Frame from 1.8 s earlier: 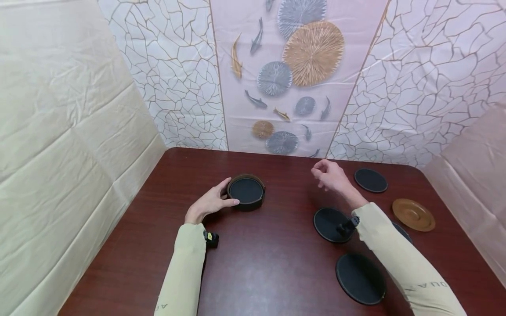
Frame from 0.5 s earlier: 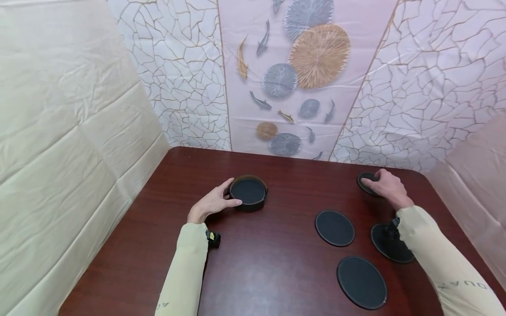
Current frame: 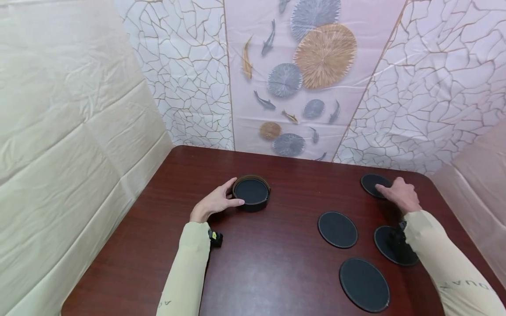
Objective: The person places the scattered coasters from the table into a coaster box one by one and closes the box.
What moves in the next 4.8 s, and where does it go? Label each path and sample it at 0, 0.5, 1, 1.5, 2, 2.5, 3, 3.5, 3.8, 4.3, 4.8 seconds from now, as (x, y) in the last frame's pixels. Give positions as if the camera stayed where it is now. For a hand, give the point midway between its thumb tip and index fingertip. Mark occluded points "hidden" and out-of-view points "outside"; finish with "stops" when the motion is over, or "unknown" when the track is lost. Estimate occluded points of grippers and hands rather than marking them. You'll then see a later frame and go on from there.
round black coaster: (376, 186) (377, 186) (371, 188) (369, 189) (368, 183) (366, 183) (359, 179) (345, 178) (336, 175) (317, 173) (301, 171)
right hand: (389, 187) (385, 193) (380, 194) (380, 196) (382, 187) (380, 175) (374, 171) (360, 169) (351, 167) (332, 164) (315, 163)

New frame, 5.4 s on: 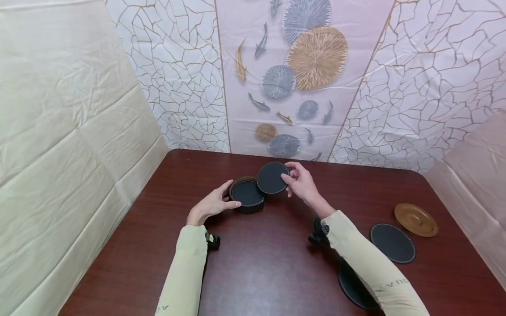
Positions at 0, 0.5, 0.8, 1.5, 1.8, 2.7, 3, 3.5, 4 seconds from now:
round black coaster: (273, 178) (258, 182) (252, 186) (248, 191) stops
right hand: (287, 170) (272, 175) (267, 178) (268, 181) (275, 184) (312, 199) (327, 206) (343, 215) (342, 220)

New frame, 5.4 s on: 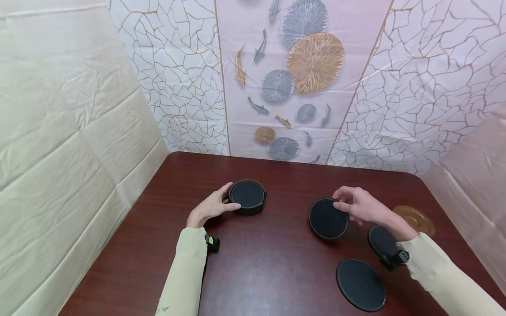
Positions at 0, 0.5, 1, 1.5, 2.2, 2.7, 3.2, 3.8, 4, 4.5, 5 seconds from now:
round black coaster: (328, 219) (312, 202) (291, 192) (269, 186) (254, 186) (246, 189) (247, 193) stops
right hand: (337, 204) (324, 190) (305, 181) (285, 177) (270, 177) (263, 181) (268, 180) (288, 188) (296, 192) (316, 212) (340, 242)

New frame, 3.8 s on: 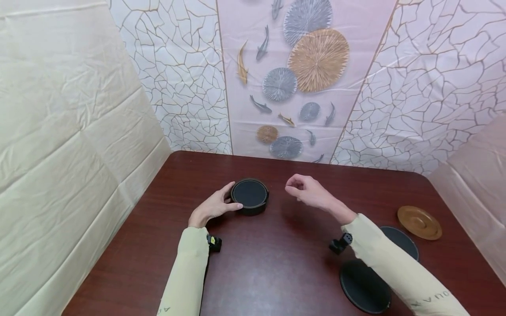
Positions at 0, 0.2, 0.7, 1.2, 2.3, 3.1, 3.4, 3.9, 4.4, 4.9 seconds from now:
round black coaster: (364, 287) (364, 287) (364, 287) (364, 287) (363, 285) (361, 277) (355, 264) (331, 233) (306, 212) (287, 193)
right hand: (290, 188) (299, 192) (320, 213) (344, 243) (367, 269) (368, 257) (365, 246) (344, 223) (323, 204) (305, 189)

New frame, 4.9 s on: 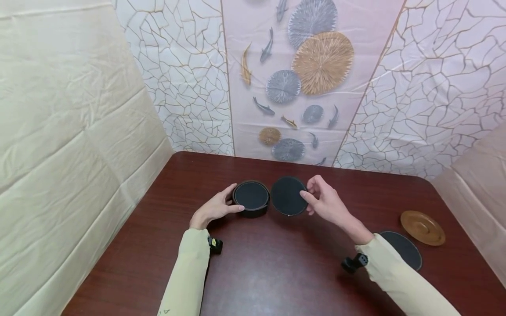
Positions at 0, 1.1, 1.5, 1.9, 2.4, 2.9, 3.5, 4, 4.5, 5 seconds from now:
round black coaster: (289, 196) (259, 188) (252, 190) stops
right hand: (308, 191) (278, 184) (270, 186) (271, 188) (285, 191) (309, 196) (340, 211) (374, 223) (405, 237) (409, 243)

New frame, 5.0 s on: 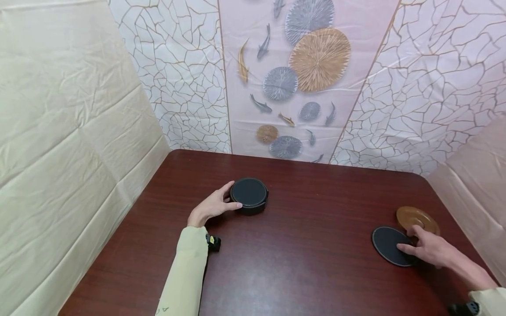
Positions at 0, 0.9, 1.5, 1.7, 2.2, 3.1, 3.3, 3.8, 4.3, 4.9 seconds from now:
round black coaster: (395, 247) (395, 246) (395, 241) (392, 235) (370, 218) (326, 197) (314, 191) (292, 184) (268, 183) (254, 186)
right hand: (405, 239) (406, 239) (406, 225) (403, 218) (385, 207) (342, 189) (329, 184) (308, 178) (284, 177) (270, 179)

